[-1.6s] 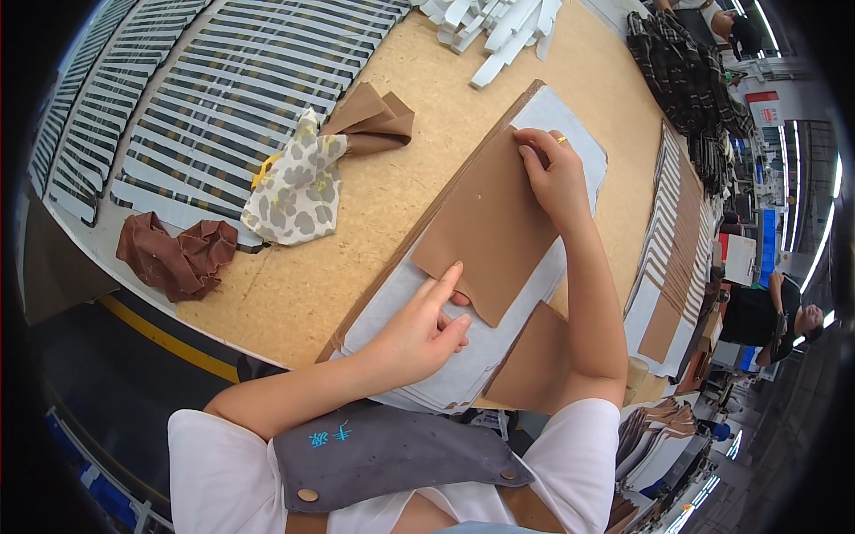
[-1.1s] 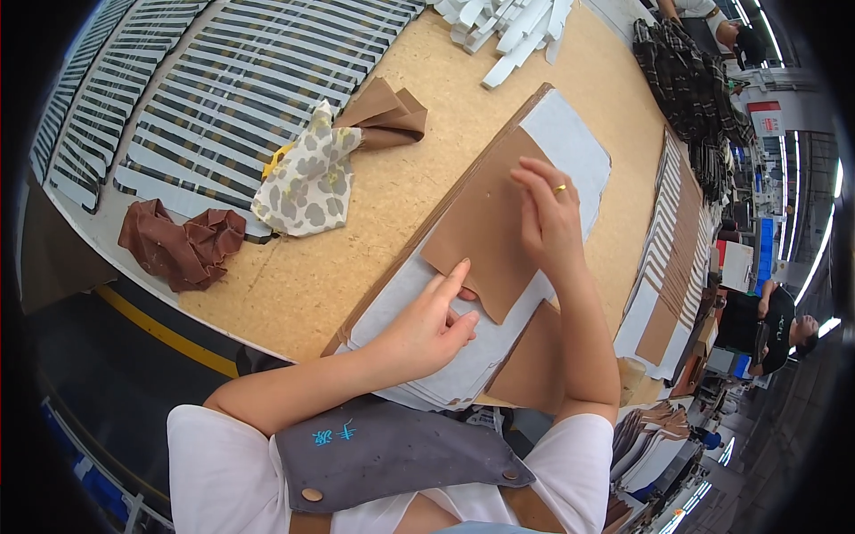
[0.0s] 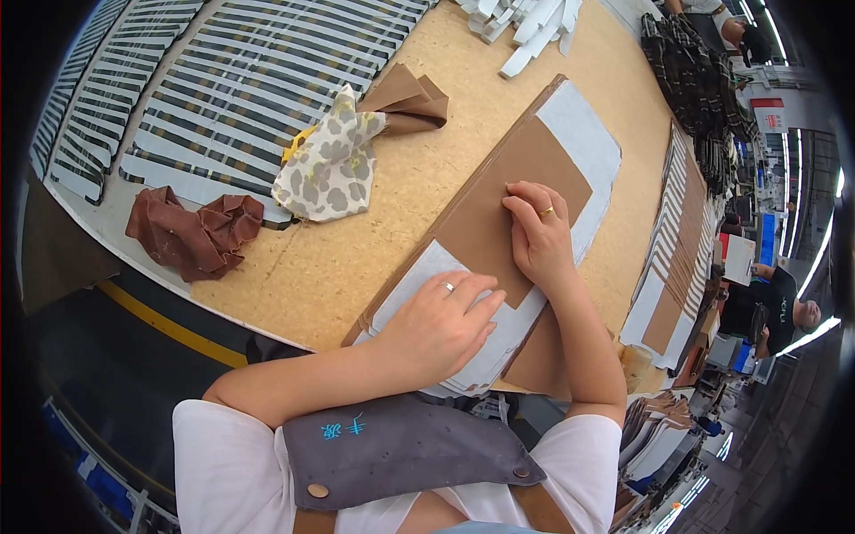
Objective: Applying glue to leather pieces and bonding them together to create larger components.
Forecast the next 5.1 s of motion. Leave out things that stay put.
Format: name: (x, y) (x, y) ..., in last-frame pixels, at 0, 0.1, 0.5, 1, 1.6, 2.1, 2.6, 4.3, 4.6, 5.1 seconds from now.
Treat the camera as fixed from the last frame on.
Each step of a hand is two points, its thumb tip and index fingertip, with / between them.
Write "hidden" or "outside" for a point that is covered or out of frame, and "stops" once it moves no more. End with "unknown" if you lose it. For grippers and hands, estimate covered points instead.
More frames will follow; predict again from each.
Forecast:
glue squeeze bottle: (633, 363) (633, 363) (633, 363) (633, 363) (633, 363) (633, 363) (633, 363) (625, 367) (634, 367) (651, 198)
left hand: (485, 331)/(500, 297) (479, 313)/(490, 276) (482, 315)/(490, 279) (478, 313)/(488, 273) (467, 312)/(477, 273) (466, 316)/(477, 276) (467, 319)/(478, 278) (440, 226)/(457, 209) (446, 284)/(472, 262) (447, 323)/(477, 286)
right hand: (521, 218)/(509, 203) (520, 217)/(509, 203) (519, 222)/(508, 206) (487, 240)/(480, 222) (518, 175)/(517, 152) (531, 156)/(534, 151) (512, 186)/(513, 177) (639, 351)/(638, 356) (628, 353)/(637, 354) (678, 213)/(653, 186)

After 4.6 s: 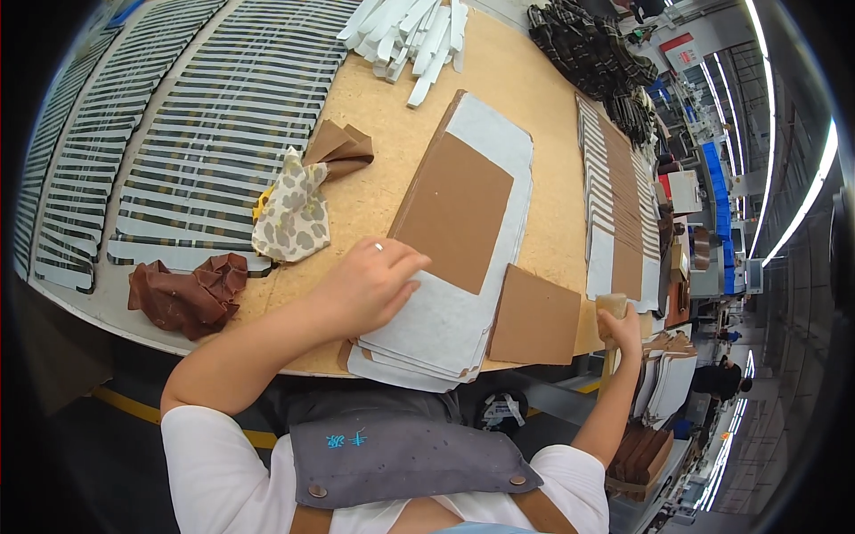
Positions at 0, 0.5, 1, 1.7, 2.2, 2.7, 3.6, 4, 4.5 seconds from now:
glue squeeze bottle: (612, 316) (554, 158) (528, 124) (527, 119) (517, 108) (515, 115) (489, 159) (478, 184) (513, 163)
left hand: (410, 288)/(425, 263) (423, 325)/(438, 285) unknown
right hand: (602, 307)/(612, 306) (593, 167)/(566, 154) (557, 132)/(533, 131) (553, 120)/(534, 120) (532, 111)/(526, 111) (529, 115)/(525, 116) (505, 164)/(495, 161) (491, 197)/(488, 181) (535, 168)/(513, 163)

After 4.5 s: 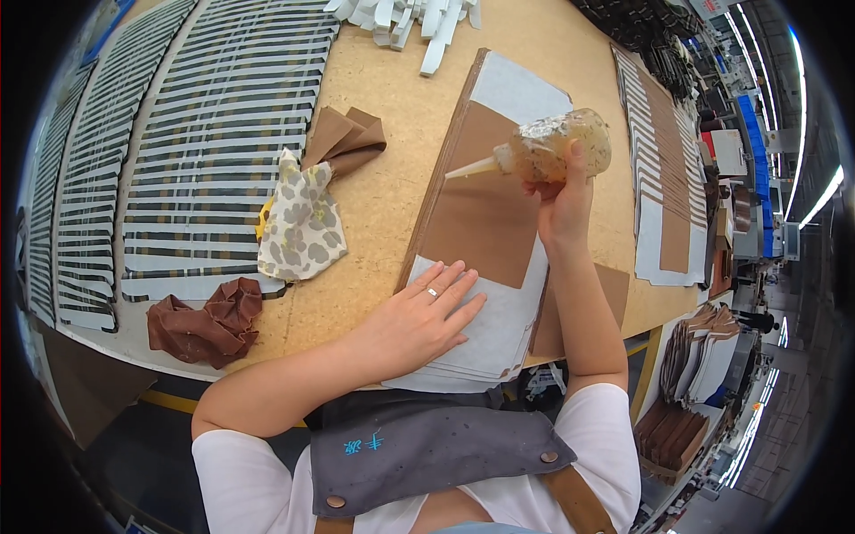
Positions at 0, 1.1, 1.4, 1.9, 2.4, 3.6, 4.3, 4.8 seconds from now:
white-backed leather panel: (481, 216) (481, 216) (481, 216) (481, 216) (481, 216) (481, 216) (486, 218) (485, 235)
glue squeeze bottle: (557, 148) (551, 108) (536, 140) (589, 184) (645, 297) (652, 311) stops
right hand: (580, 140)/(553, 133) (561, 96)/(556, 95) (545, 129)/(537, 124) (630, 169)/(572, 151) (635, 283)/(664, 259) (457, 351)/(466, 348) (470, 336)/(473, 332) (546, 279)/(493, 306)

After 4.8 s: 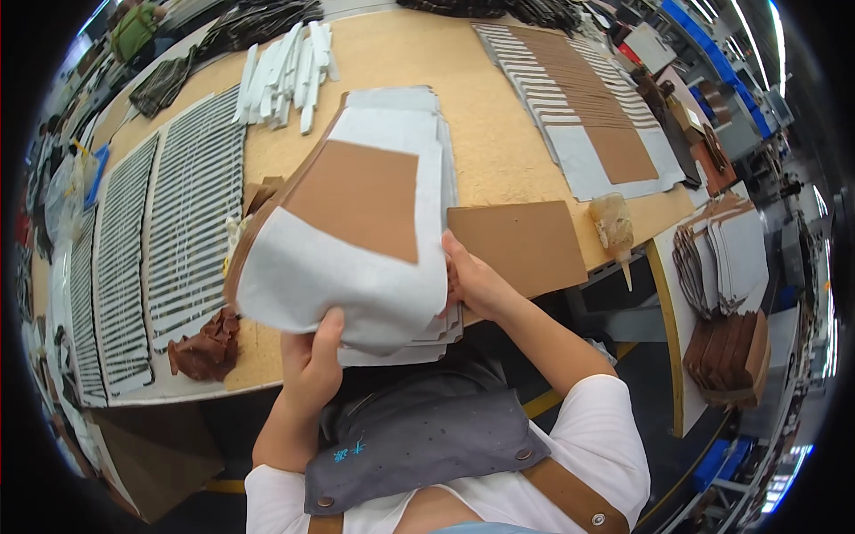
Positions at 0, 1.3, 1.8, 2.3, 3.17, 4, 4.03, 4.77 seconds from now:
brown leather rectangle: (363, 196) (626, 172) (619, 174) (622, 162) (629, 164) stops
white-backed leather panel: (355, 220) (626, 177) (617, 179) (617, 167) (624, 168) stops
glue squeeze bottle: (613, 226) (613, 226) (613, 226) (613, 226) (616, 220) (475, 123) (470, 115) (387, 52)
left hand: (327, 317)/(336, 292) (579, 179)/(578, 174) (577, 178)/(573, 181) (560, 172)/(558, 180) (406, 194)/(412, 194) (334, 266)/(333, 255) (334, 266)/(333, 256) (343, 291)/(339, 264)
right hand: (441, 237)/(415, 281) (674, 178)/(687, 169) (667, 189)/(680, 186) (631, 187)/(627, 183) (634, 213)/(604, 204) (498, 101)/(455, 121) (493, 93)/(451, 115) (382, 44)/(394, 50)

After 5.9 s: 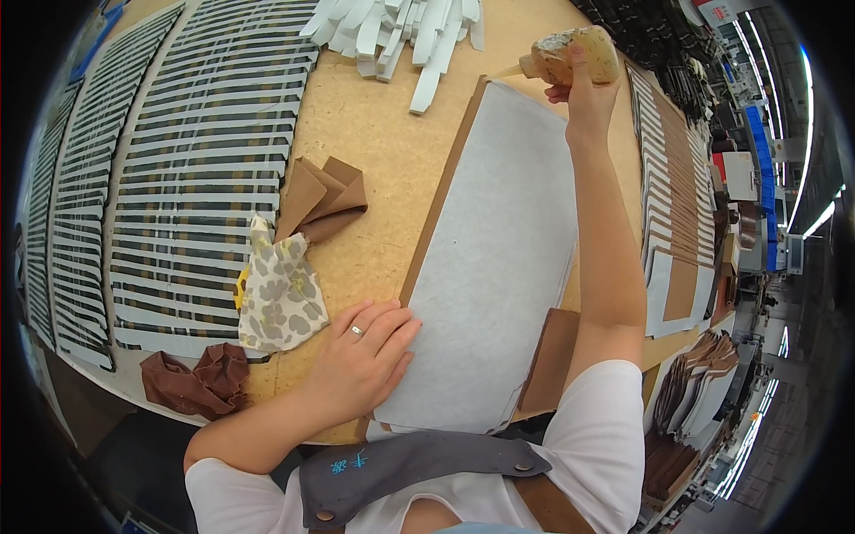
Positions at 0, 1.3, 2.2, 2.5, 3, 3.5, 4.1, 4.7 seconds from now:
glue squeeze bottle: (570, 59) (548, 100) (570, 72) (561, 85) (550, 108) (550, 117) (535, 153) (520, 199)
right hand: (576, 44)/(576, 53) (567, 83)/(547, 90) (579, 58)/(570, 63) (575, 72)/(563, 75) (566, 97)/(550, 98) (568, 108)/(551, 107) (554, 144)/(539, 138) (536, 195)/(520, 185)

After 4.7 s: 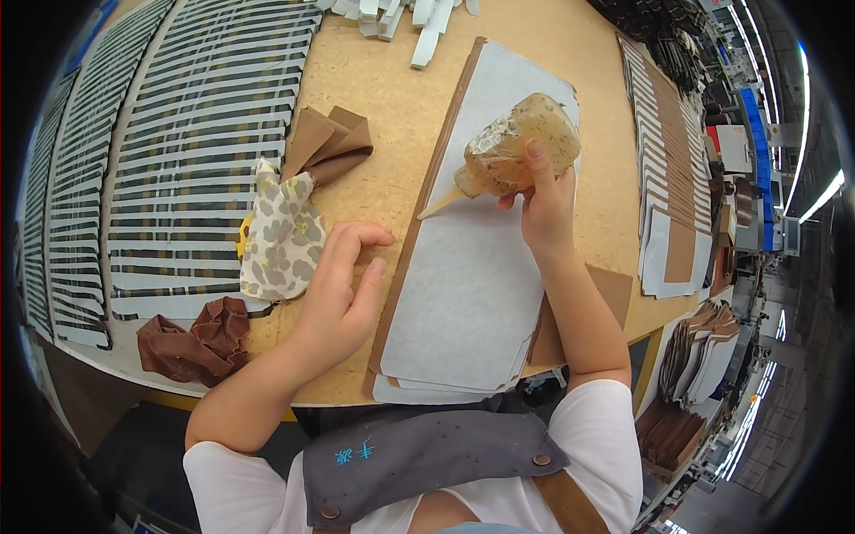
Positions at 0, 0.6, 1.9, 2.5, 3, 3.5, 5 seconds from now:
glue squeeze bottle: (520, 147) (504, 206) (507, 262) (500, 268) (566, 188) (584, 41) (560, 36)
left hand: (375, 267)/(385, 243) (374, 255)/(386, 232) (378, 247)/(388, 228) (379, 249)/(388, 227) (376, 248)/(385, 225) (369, 257)/(376, 235) unknown
right hand: (536, 136)/(519, 133) (512, 208)/(505, 185) (534, 263)/(495, 240) (516, 284)/(499, 250) (616, 181)/(550, 158) (590, 28)/(581, 34) (566, 21)/(560, 29)

